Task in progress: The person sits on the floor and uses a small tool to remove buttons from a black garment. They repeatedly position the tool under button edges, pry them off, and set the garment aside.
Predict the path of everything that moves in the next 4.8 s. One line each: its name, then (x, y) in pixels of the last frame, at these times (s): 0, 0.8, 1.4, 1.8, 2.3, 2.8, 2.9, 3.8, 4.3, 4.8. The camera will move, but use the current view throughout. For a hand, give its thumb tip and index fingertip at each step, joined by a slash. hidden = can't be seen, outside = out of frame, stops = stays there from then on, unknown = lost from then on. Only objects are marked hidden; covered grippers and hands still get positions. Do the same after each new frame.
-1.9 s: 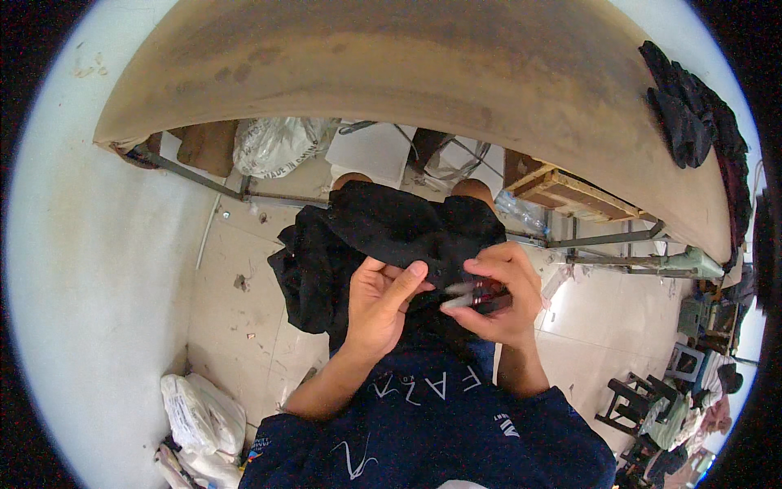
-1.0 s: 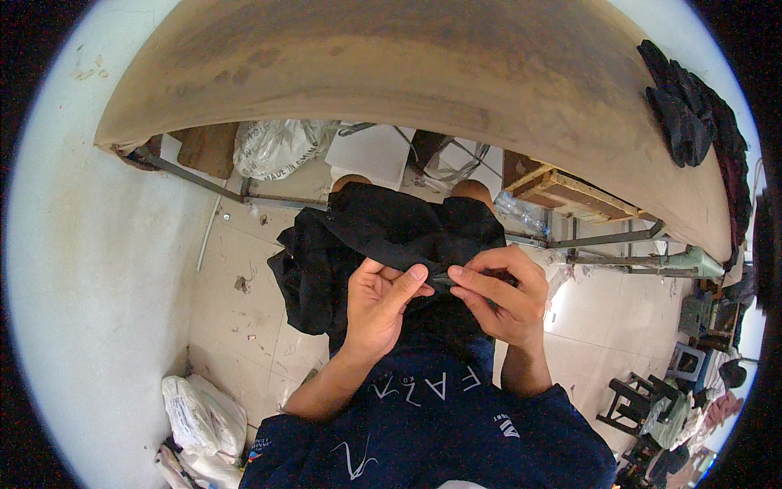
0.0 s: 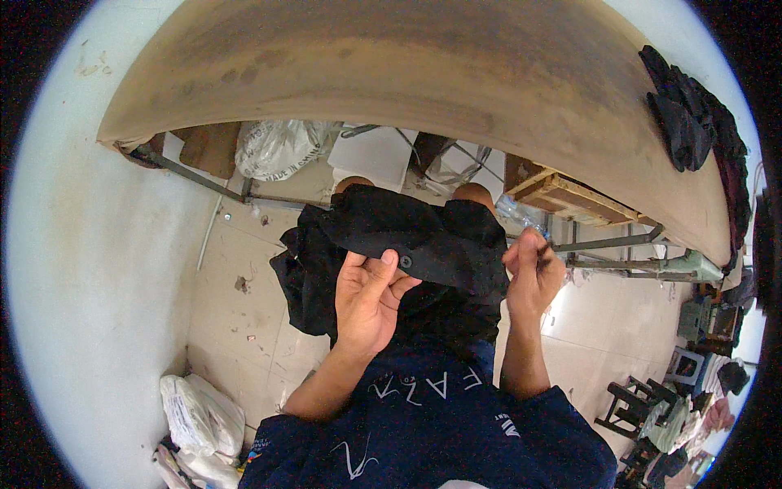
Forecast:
black buttoned shirt: (393, 246) (382, 245) (407, 258) (401, 262) (404, 263) (401, 262) (403, 262) (418, 258) (400, 265) (404, 263)
small thread snips: (541, 251) (506, 291) (523, 285) (534, 281) (510, 240) (530, 233) (533, 230) (498, 186) (491, 247) (487, 238)
left hand: (381, 256)/(383, 244) (387, 257)/(386, 243) (366, 277)/(341, 254) (356, 284)/(355, 270) (317, 279)/(324, 246) (309, 235)/(318, 246) (315, 226)/(328, 237) (392, 265)/(391, 252) (330, 248)/(362, 228) (340, 240)/(368, 222)
right hand: (487, 254)/(502, 248) (468, 286)/(487, 257) (584, 225)/(583, 217) (489, 270)/(534, 219) (473, 271)/(470, 250) (509, 240)/(508, 235) (511, 237)/(509, 230) (465, 190)/(466, 191) (447, 237)/(459, 216) (429, 270)/(431, 266)

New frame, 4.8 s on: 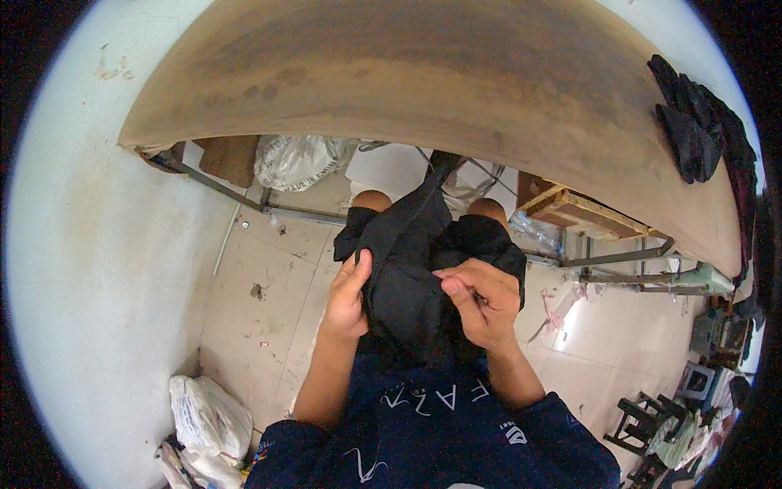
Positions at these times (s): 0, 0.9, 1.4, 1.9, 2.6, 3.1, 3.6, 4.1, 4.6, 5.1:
black buttoned shirt: (418, 275) (414, 279) (392, 271) (370, 269) (381, 273) (386, 275) (400, 267) stops
small thread snips: (498, 252) (491, 238) (520, 241) (420, 273) (445, 241) (416, 285) (463, 257) (467, 258) (461, 261) (459, 265)
left hand: (357, 252)/(384, 235) (350, 270)/(367, 235) (283, 251)/(286, 231) (281, 256)/(287, 237) (274, 243)/(277, 238) (312, 257)/(267, 243) (404, 304)/(390, 284) (427, 308)/(420, 291) (418, 299)/(406, 283) (415, 295)/(410, 287)
right hand: (442, 283)/(443, 279) (453, 261)/(463, 207) (479, 246)/(481, 243) (382, 284)/(395, 273) (424, 249)/(416, 261) (398, 301)/(403, 283) (443, 277)/(451, 276) (444, 276)/(448, 271) (432, 272)/(439, 278) (429, 277)/(437, 281)

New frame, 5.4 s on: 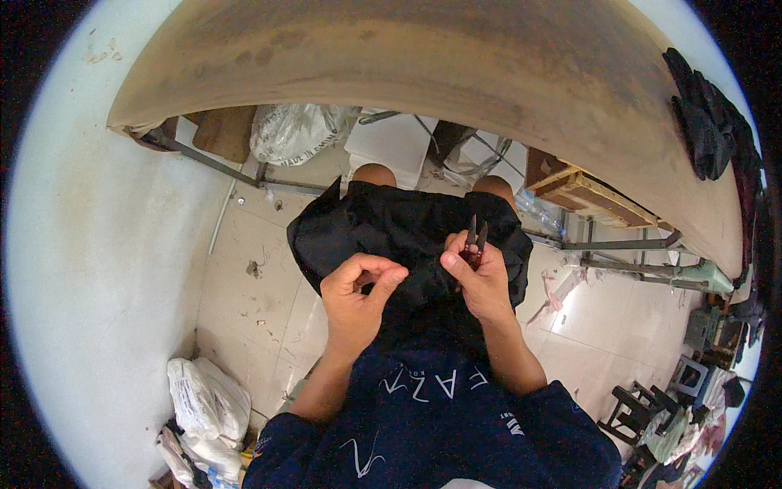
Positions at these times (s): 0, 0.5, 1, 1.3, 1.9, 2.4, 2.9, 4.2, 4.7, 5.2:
black buttoned shirt: (409, 244) (399, 257) (381, 258) (383, 256) (405, 253) (410, 259) (456, 243) (449, 173) (446, 229) (422, 252)
small thread snips: (474, 244) (440, 264) (457, 232) (474, 219) (506, 221) (513, 245) (631, 184) (649, 145) (632, 202) (569, 238)
left hand: (399, 269)/(394, 268) (345, 250)/(336, 236) (288, 243)/(283, 228) (271, 243)/(266, 227) (337, 290)/(341, 265) (352, 250)/(336, 207) (398, 245)/(395, 217) (243, 138)/(264, 66) (267, 179)/(274, 131) (298, 247)/(297, 252)
right hand: (439, 259)/(447, 263) (406, 288)/(419, 276) (437, 252)/(439, 231) (454, 247)/(454, 221) (481, 232)/(487, 218) (478, 259)/(484, 234) (573, 186)/(592, 162) (619, 179)/(619, 153) (594, 226)/(604, 209) (534, 263)/(532, 262)

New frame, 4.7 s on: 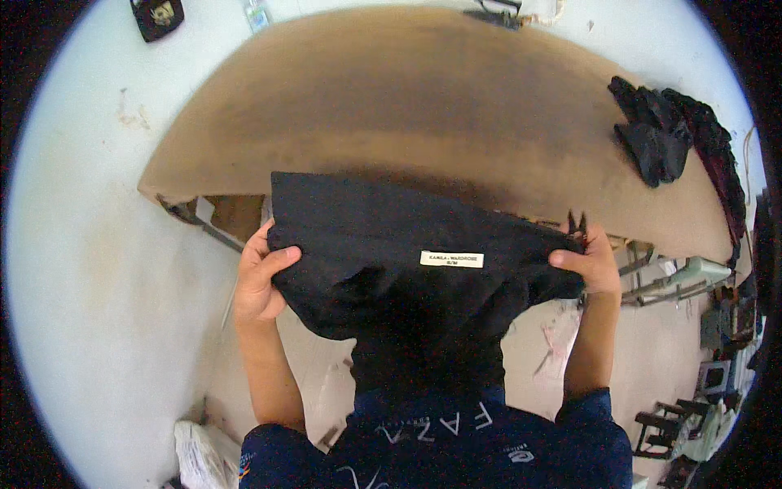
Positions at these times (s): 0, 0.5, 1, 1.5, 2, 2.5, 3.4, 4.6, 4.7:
black buttoned shirt: (428, 281) (418, 312) (418, 311) (420, 296) (426, 289) (429, 283) (427, 301) stops
small thread snips: (577, 231) (540, 279) (514, 307) (496, 302) (482, 319) (472, 308) (511, 303) (486, 314) (485, 314)
left hand: (297, 253)/(300, 218) (313, 316)/(313, 319) (324, 330)/(335, 331) (436, 322)/(432, 306) (454, 303)/(449, 301) (440, 295)/(439, 293) (363, 280)/(370, 285) (429, 307)/(429, 301) (429, 308)/(428, 302)
right hand: (547, 260)/(556, 244) (517, 308)/(513, 306) (514, 314)/(511, 304) (476, 307)/(481, 298) (464, 315)/(472, 308) (466, 315)/(473, 294) (491, 295)/(496, 287) (472, 313)/(478, 297) (472, 313)/(478, 297)

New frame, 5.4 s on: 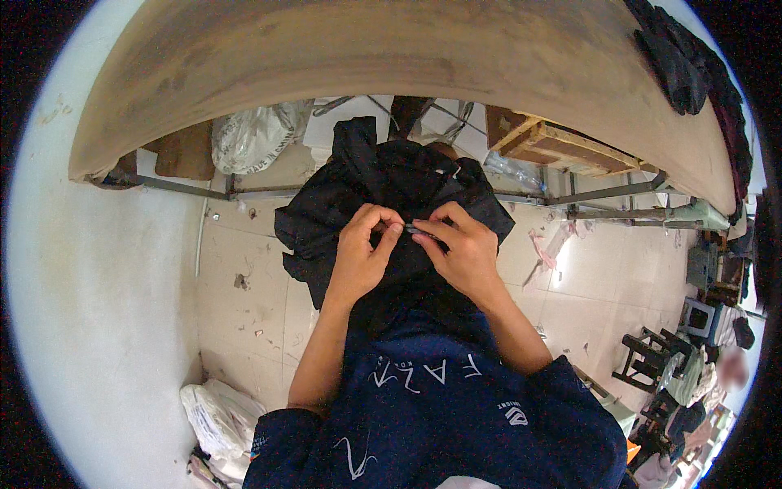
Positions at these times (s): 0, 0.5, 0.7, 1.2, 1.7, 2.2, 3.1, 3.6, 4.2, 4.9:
black buttoned shirt: (393, 218) (394, 232) (389, 231) (390, 231) (383, 227) (383, 220) (378, 227) (387, 228) (391, 226) (383, 226)
small thread snips: (425, 233) (505, 217) (498, 217) (459, 226) (406, 242) (349, 238) (433, 222) (443, 221) (450, 216) (384, 248)
left hand: (398, 225)/(396, 222) (221, 229)/(217, 225) (227, 250)/(202, 234) (337, 230)/(336, 226) (317, 223)/(319, 227) (315, 222)/(319, 227) (333, 236)/(329, 228) (301, 269)/(291, 258) (296, 263)/(306, 269) (356, 276)/(353, 278)
right hand: (420, 237)/(420, 223) (489, 212)/(496, 200) (480, 214)/(488, 200) (438, 227)/(447, 207) (392, 247)/(393, 230) (344, 242)/(344, 232) (412, 225)/(417, 210) (425, 222)/(431, 211) (432, 217)/(439, 208) (371, 260)/(369, 233)

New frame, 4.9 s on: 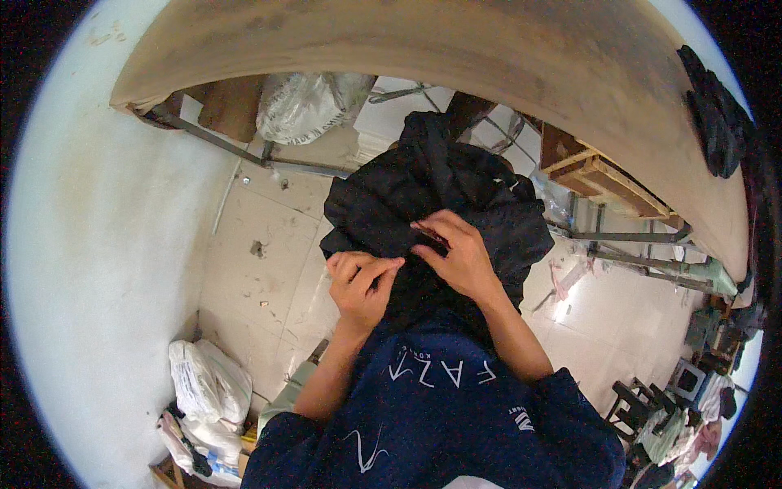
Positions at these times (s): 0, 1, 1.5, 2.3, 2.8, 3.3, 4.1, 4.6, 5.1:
black buttoned shirt: (434, 218) (433, 227) (435, 222) (438, 220) (437, 220) (438, 220) (410, 220) (410, 207) (409, 197)
small thread snips: (430, 238) (494, 248) (489, 262) (459, 270) (456, 269) (452, 266) (468, 260) (384, 256) (359, 247)
left hand: (396, 260)/(394, 261) (407, 256)/(427, 235) (409, 264)/(410, 228) (409, 262)/(416, 231) (410, 263)/(417, 234) (412, 265)/(422, 236) (340, 245)/(330, 239) (346, 253)/(340, 247) (357, 255)/(352, 246)
right hand: (414, 248)/(419, 221) (458, 259)/(468, 239) (466, 268)/(476, 226) (447, 283)/(448, 254) (444, 279)/(452, 253) (443, 274)/(450, 252) (446, 268)/(454, 235) (387, 269)/(383, 242) (364, 259)/(364, 237)

